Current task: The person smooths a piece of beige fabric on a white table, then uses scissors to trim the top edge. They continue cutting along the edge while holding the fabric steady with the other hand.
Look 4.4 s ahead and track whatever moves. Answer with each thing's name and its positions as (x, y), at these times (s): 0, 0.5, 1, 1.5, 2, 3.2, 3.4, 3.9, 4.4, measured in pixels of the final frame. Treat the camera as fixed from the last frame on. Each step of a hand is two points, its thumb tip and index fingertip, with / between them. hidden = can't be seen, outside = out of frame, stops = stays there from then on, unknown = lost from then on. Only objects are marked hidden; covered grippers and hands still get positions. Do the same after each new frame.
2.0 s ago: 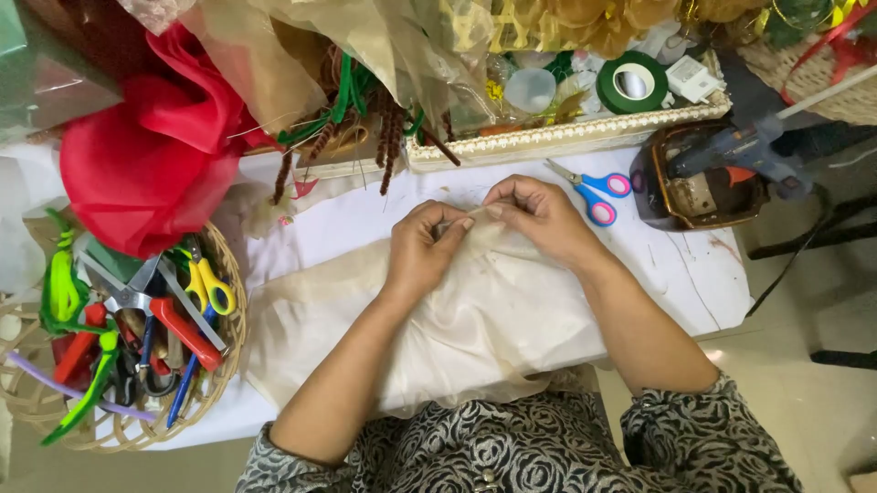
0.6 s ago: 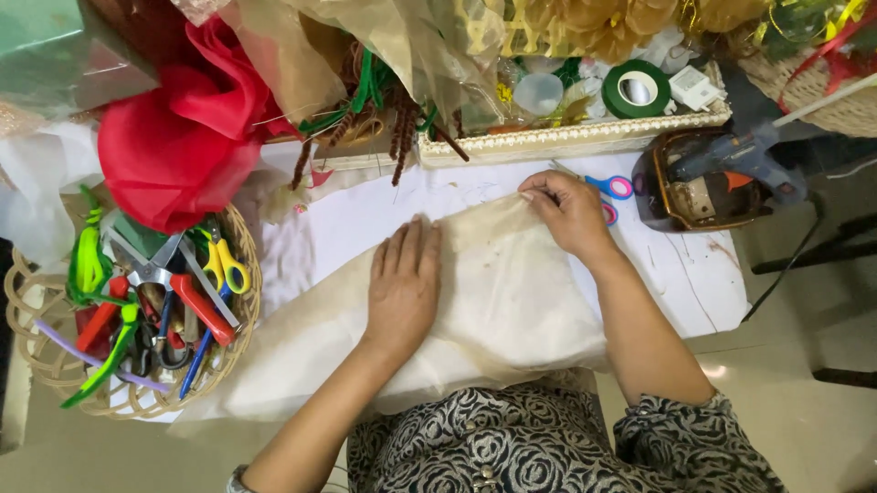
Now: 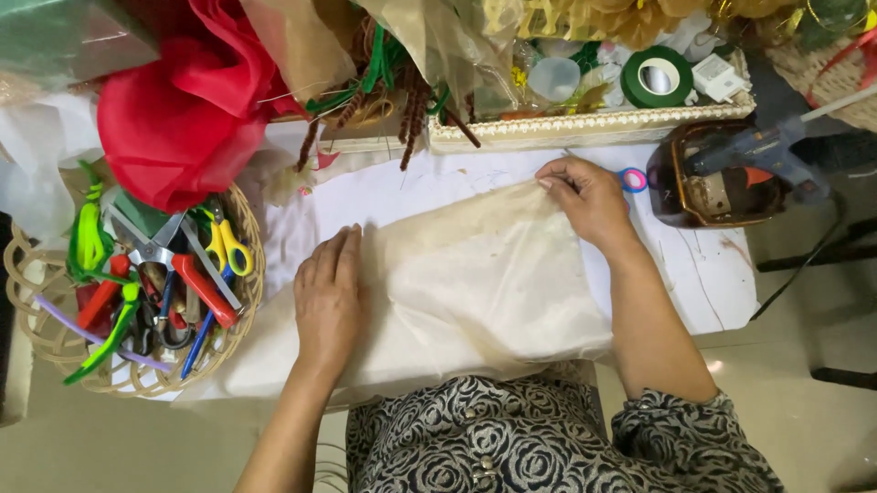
sheer beige fabric: (436, 299) (437, 296) (451, 297) (422, 301) (391, 300) (290, 289) (320, 288) (362, 290) (351, 285)
left hand: (345, 283)/(355, 229) (327, 266)/(337, 236) (348, 320)/(344, 240) (252, 287)/(254, 240) (254, 243)/(233, 239) outside/(31, 239) (66, 203)/(62, 203) (158, 249)/(125, 197) (495, 275)/(486, 216)
right hand: (546, 182)/(541, 173) (567, 173)/(558, 166) (579, 168)/(571, 161) (547, 192)/(544, 188) (554, 182)/(553, 179) (530, 218)/(528, 214) (525, 217)/(519, 215) (552, 204)/(545, 196) (555, 210)/(548, 190)

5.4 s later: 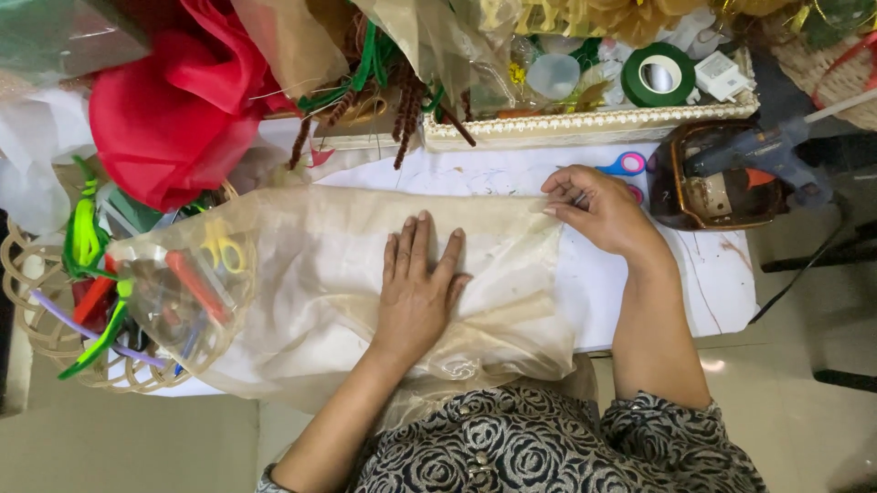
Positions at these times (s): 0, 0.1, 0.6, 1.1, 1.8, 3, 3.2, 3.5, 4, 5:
left hand: (472, 280)/(462, 233) (470, 281)/(460, 233) (483, 285)/(472, 234) (529, 306)/(526, 242) (527, 300)/(528, 243) (525, 298)/(533, 246) (524, 299)/(534, 246) (525, 297)/(532, 245) (524, 297)/(521, 242) (397, 245)/(381, 201)
right hand: (553, 210)/(548, 189) (554, 213)/(547, 190) (540, 221)/(533, 197) (547, 220)/(541, 193) (550, 235)/(544, 210) (550, 249)/(544, 222) (550, 250)/(542, 223) (552, 251)/(541, 230) (552, 252)/(545, 222) (494, 291)/(513, 217)

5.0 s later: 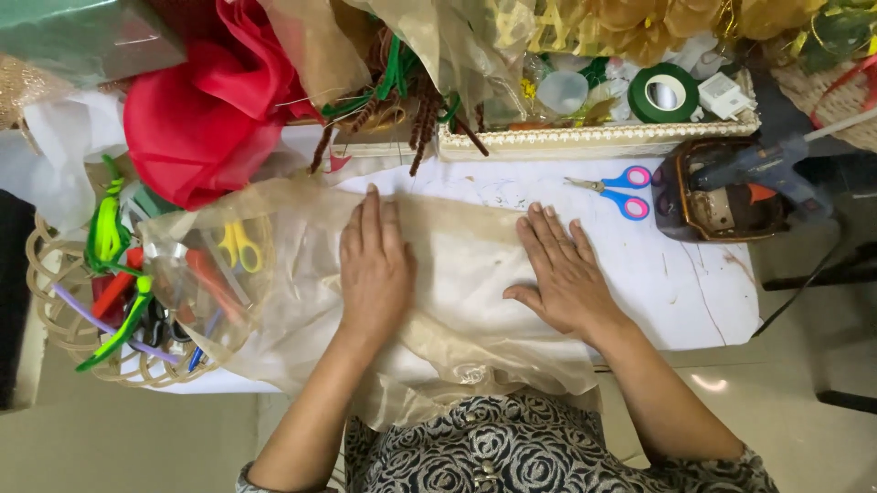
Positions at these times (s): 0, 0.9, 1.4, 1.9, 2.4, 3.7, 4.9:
left hand: (408, 247)/(395, 204) (375, 236)/(353, 202) (373, 228)/(385, 194) (494, 261)/(481, 205) (498, 283)/(477, 219) (496, 280)/(482, 228) (513, 298)/(505, 237)

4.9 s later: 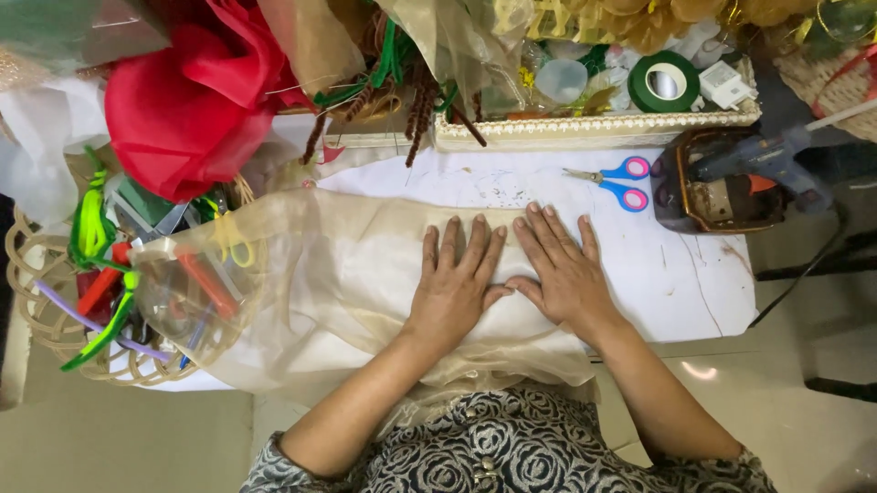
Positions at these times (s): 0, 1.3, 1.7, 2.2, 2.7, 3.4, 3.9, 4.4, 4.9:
left hand: (512, 292)/(504, 231) (509, 289)/(478, 220) (489, 284)/(463, 221) (493, 288)/(469, 222) (494, 293)/(467, 223) (513, 308)/(494, 229) (513, 314)/(502, 236) stops
right hand: (506, 283)/(515, 222) (505, 283)/(514, 222) (494, 286)/(503, 224) (491, 286)/(499, 225) (492, 288)/(497, 227) (494, 282)/(498, 227) (496, 284)/(503, 225) (529, 264)/(541, 202) (622, 214)/(616, 172)

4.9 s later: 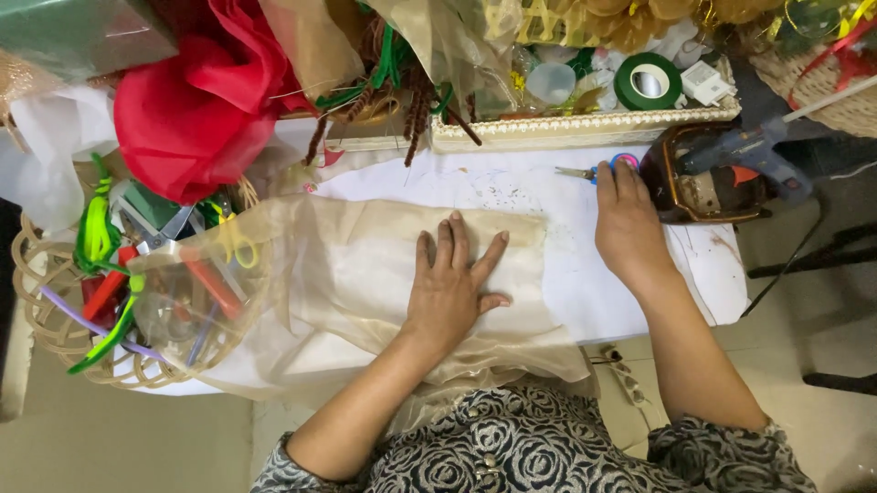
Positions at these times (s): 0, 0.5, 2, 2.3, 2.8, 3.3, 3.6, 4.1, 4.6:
blue and pink scissors: (603, 173) (589, 197) (584, 230) (591, 234) (600, 237) (583, 231) (581, 229) (596, 216) (595, 196)
right hand: (614, 208)/(607, 168) (613, 216)/(603, 183) (595, 249)/(590, 209) (604, 253)/(600, 212) (611, 258)/(610, 218) (597, 253)/(593, 213) (594, 246)/(587, 212) (606, 239)/(617, 208) (549, 243)/(547, 227)

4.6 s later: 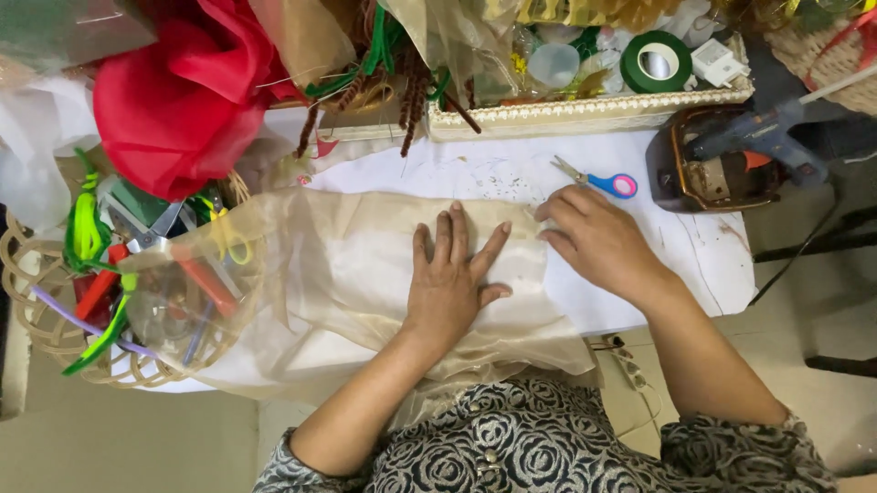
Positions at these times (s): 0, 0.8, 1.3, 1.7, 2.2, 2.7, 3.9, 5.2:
left hand: (510, 293)/(508, 224) (510, 293)/(508, 224) (509, 293)/(509, 224) (511, 294)/(507, 223) (512, 293)/(506, 223) (509, 283)/(487, 213) (462, 252)/(441, 213) (354, 235)/(355, 201)
right hand: (552, 234)/(550, 217) (535, 230)/(533, 216) (532, 229)/(534, 229) (533, 231)/(535, 229) (538, 233)/(537, 230) (537, 229)/(533, 230) (546, 226)/(536, 227) (544, 226)/(539, 228)

